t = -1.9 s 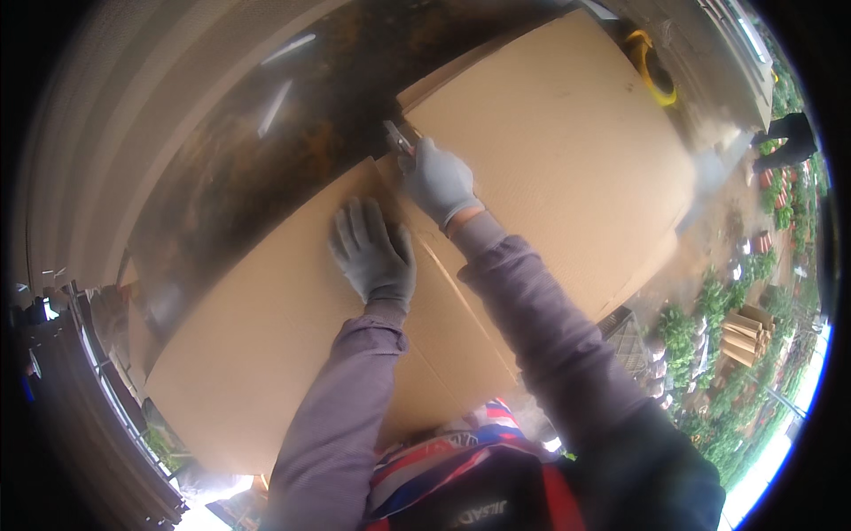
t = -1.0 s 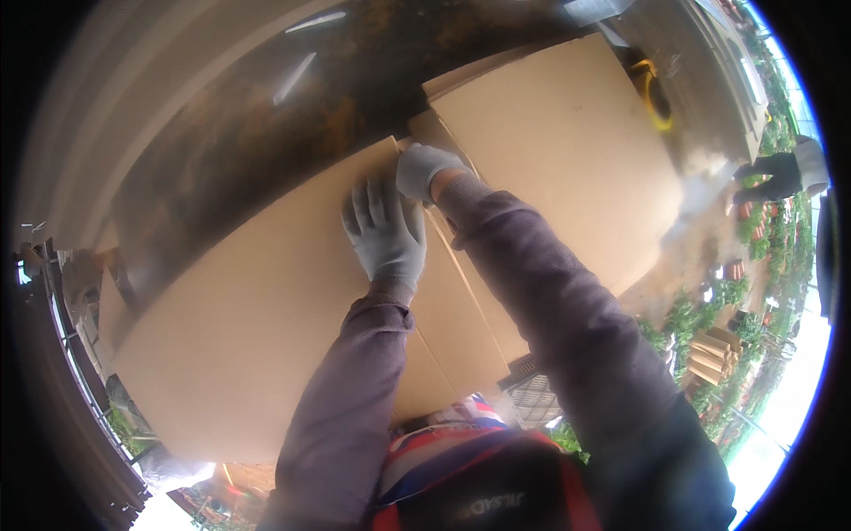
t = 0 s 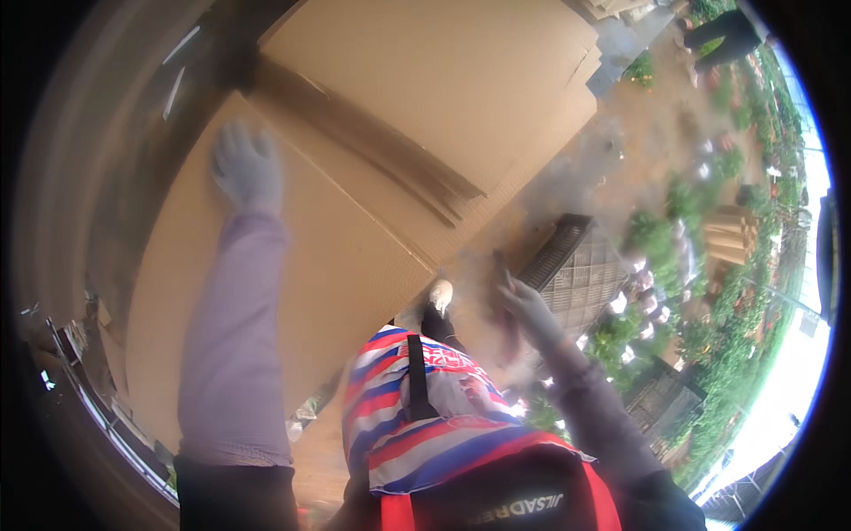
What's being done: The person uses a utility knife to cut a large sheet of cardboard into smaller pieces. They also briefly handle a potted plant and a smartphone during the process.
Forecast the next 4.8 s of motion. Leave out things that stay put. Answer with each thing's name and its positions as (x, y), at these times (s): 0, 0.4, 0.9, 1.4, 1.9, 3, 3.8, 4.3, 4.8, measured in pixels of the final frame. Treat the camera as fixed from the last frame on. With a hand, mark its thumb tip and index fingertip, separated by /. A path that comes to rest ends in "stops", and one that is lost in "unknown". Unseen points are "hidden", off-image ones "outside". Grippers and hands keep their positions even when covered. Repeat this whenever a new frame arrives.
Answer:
red utility knife: (507, 295) (467, 242) (475, 214) (586, 228) (512, 245) (619, 42) (590, 17) (645, 24) (629, 48)
stack of cut cardboard pieces: (432, 93) (432, 102) (427, 72) (426, 61) (411, 60) (440, 33) (418, 20) outside outside
left hand: (261, 134)/(239, 124) (256, 134)/(236, 126) (266, 140)/(240, 126) (270, 140)/(241, 125) (259, 143)/(234, 130) (364, 91)/(344, 94) (382, 206)/(350, 196) (345, 84)/(308, 77) (380, 96)/(343, 85)
right hand: (502, 301)/(492, 293) (468, 232)/(456, 242) (481, 208)/(460, 215) (608, 185)/(572, 185) (522, 213)/(507, 212) (600, 31)/(601, 36) (582, 27)/(567, 16) outside (608, 14)/(600, 4)

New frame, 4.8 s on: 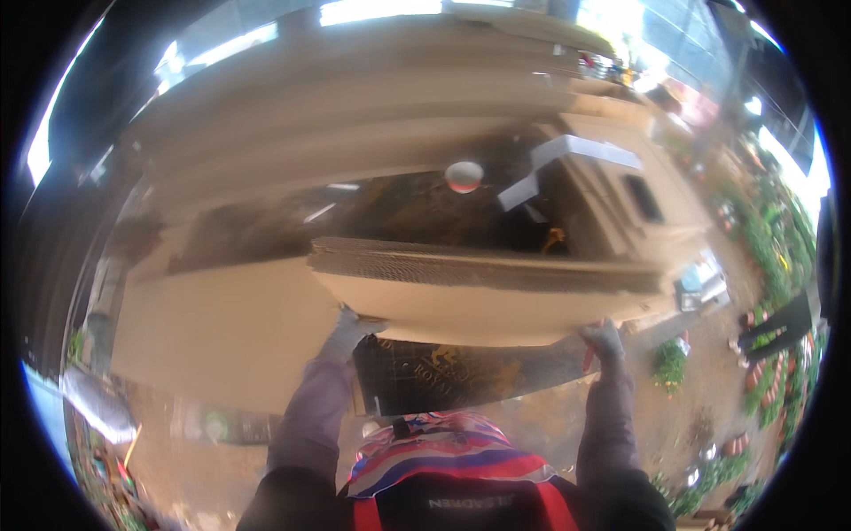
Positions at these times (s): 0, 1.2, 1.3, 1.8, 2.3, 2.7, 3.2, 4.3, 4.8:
red utility knife: (589, 356) (479, 252) (451, 232) (406, 200) (399, 179) (407, 176) (406, 190) (415, 193) (410, 217)
stack of cut cardboard pieces: (485, 292) (339, 146) (309, 145) (286, 139) (290, 138) (294, 144) (411, 118) stops
single square cardboard sheet: hidden hidden hidden hidden hidden hidden (326, 158) (341, 172) (307, 154)
left hand: (385, 317)/(378, 299) (283, 223)/(280, 213) (271, 211)/(268, 203) (265, 194)/(257, 186) (275, 196)/(264, 184) (276, 193)/(267, 185) (271, 199)/(259, 192) (282, 151)/(277, 125) (296, 141)/(295, 116)
right hand: (585, 324)/(584, 315) (480, 226)/(483, 221) (452, 206)/(456, 203) (403, 183)/(406, 179) (400, 157)/(403, 153) (416, 154)/(419, 153) (416, 165)/(418, 164) (425, 161)/(426, 161) (408, 191)/(406, 191)

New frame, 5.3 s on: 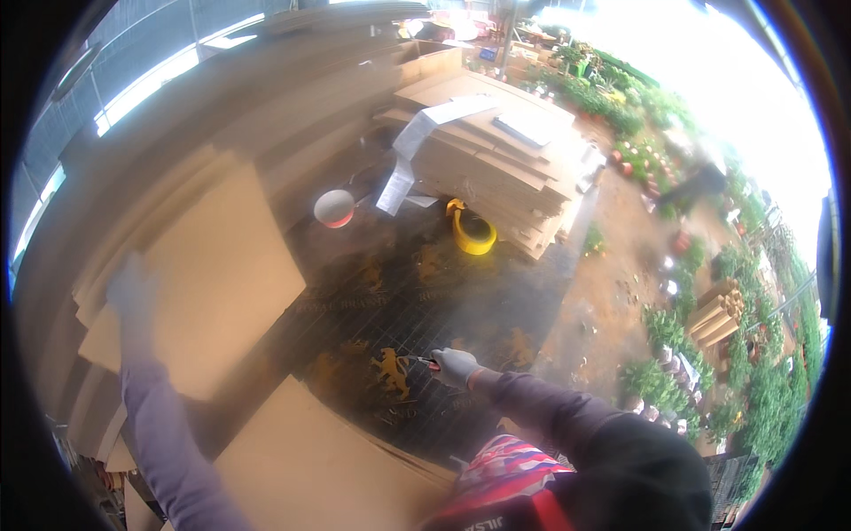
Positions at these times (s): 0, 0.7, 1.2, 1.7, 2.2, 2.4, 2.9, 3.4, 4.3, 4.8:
red utility knife: (428, 362) (469, 345) (469, 345) (469, 345) (469, 345) (469, 345) (469, 345) (469, 345) (456, 348) (452, 336)
black smartphone: (523, 130) (516, 128) (534, 117) (561, 129) (565, 127) (565, 125) (559, 123) (529, 131) (531, 146) (531, 146)
single square cardboard sheet: (206, 285) (349, 285) (405, 304) (412, 278) (428, 260) (428, 260) (434, 253) (418, 280) outside (285, 530)
left hand: (148, 282)/(134, 264) (294, 393)/(230, 409) (392, 417)/(340, 452) (399, 410)/(349, 449) (455, 400)/(408, 449) (450, 392)/(403, 442) (469, 372)/(423, 422) (398, 410)/(354, 419) unknown
right hand: (431, 371)/(434, 363) (520, 144)/(529, 132) (534, 143)/(543, 118) (555, 161)/(574, 129) (555, 156)/(579, 126) (554, 154)/(579, 125) (547, 152)/(571, 124) (528, 147)/(535, 137) (479, 364)/(455, 343) (469, 338)/(466, 325)

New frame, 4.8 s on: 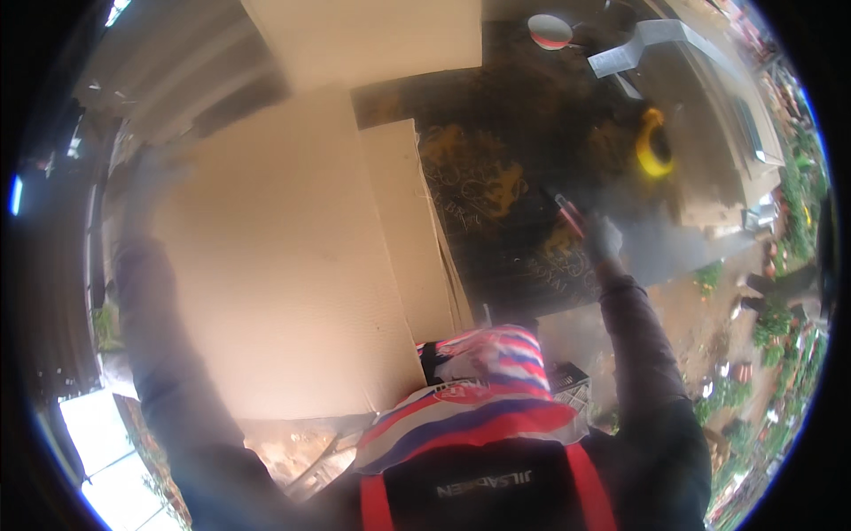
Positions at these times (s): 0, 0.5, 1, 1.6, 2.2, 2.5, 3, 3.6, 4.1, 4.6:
red utility knife: (569, 215) (574, 218) (479, 332) (475, 332) (475, 347) (471, 344) (466, 351) (592, 335) (652, 311) (666, 283)
single square cardboard sheet: (279, 259) (352, 243) (358, 245) (362, 250) (358, 254) (351, 248) (354, 252) (490, 227) (578, 213) (547, 224)
long folded cardboard sheet: (412, 226) (412, 226) (412, 226) (200, 221) (261, 277) (256, 270) (273, 264) (288, 172) (465, 125) (448, 193)
left hand: (184, 171)/(183, 148) (289, 156)/(288, 138) (300, 164)/(302, 147) (302, 167)/(305, 146) (303, 161)/(308, 151) (303, 159)/(310, 147) (296, 156)/(308, 145) (421, 136)/(419, 123) (512, 123)/(497, 97) (519, 118)/(513, 95)
right hand: (584, 227)/(591, 215) (564, 235)/(573, 227) (453, 344)/(458, 344) (451, 347)/(458, 340) (442, 351)/(442, 349) (437, 343)/(434, 347) (435, 348)/(441, 342) (570, 322)/(562, 326) (647, 293)/(642, 295) (663, 286)/(669, 285)

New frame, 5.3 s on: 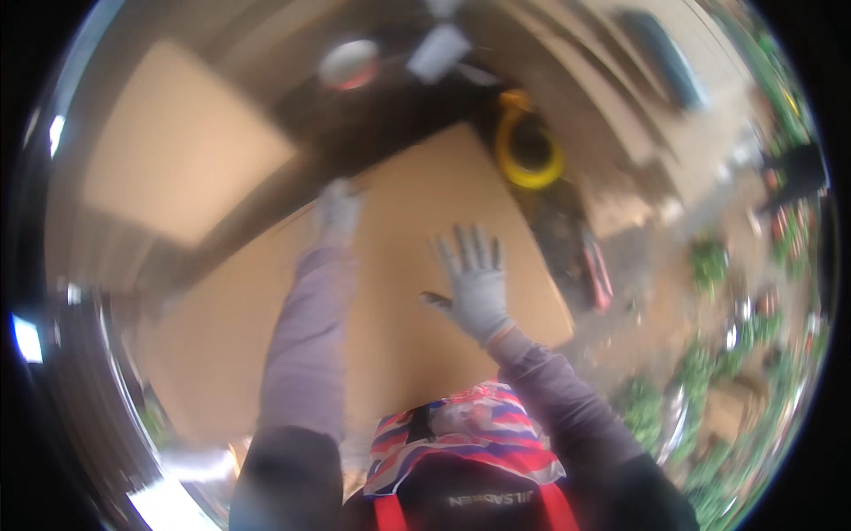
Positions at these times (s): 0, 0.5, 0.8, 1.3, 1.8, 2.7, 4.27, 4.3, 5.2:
single square cardboard sheet: (445, 272) (405, 274) (407, 273) (410, 272) (408, 278) (410, 283) (406, 275) (400, 281) (259, 345)
left hand: (358, 192)/(348, 192) (335, 340)/(327, 329) (380, 436)/(382, 426) (375, 408)/(380, 406) (375, 406)/(377, 409) (285, 224)/(284, 232) (363, 382)/(356, 374) (361, 383)/(356, 375) (243, 418)/(240, 408)
right hand: (437, 297)/(455, 241) (425, 284)/(434, 239) unknown

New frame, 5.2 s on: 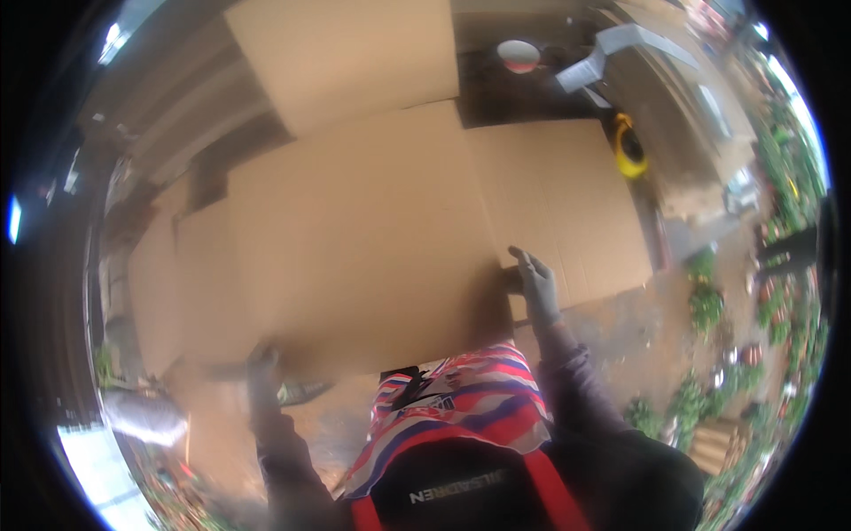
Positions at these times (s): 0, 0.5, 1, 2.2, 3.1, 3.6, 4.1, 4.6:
single square cardboard sheet: (366, 246) (358, 250) (353, 247) (346, 261) (356, 256) (360, 253) (361, 251) (355, 255)
left hand: (281, 347)/(277, 336) (262, 321)/(260, 325) (270, 323)/(263, 330) (284, 325)/(277, 331) (284, 320)/(278, 326) (289, 325)/(283, 329) stops
right hand: (514, 264)/(507, 256) (455, 281)/(463, 268) (463, 278)/(465, 269) (373, 259)/(390, 229) unknown

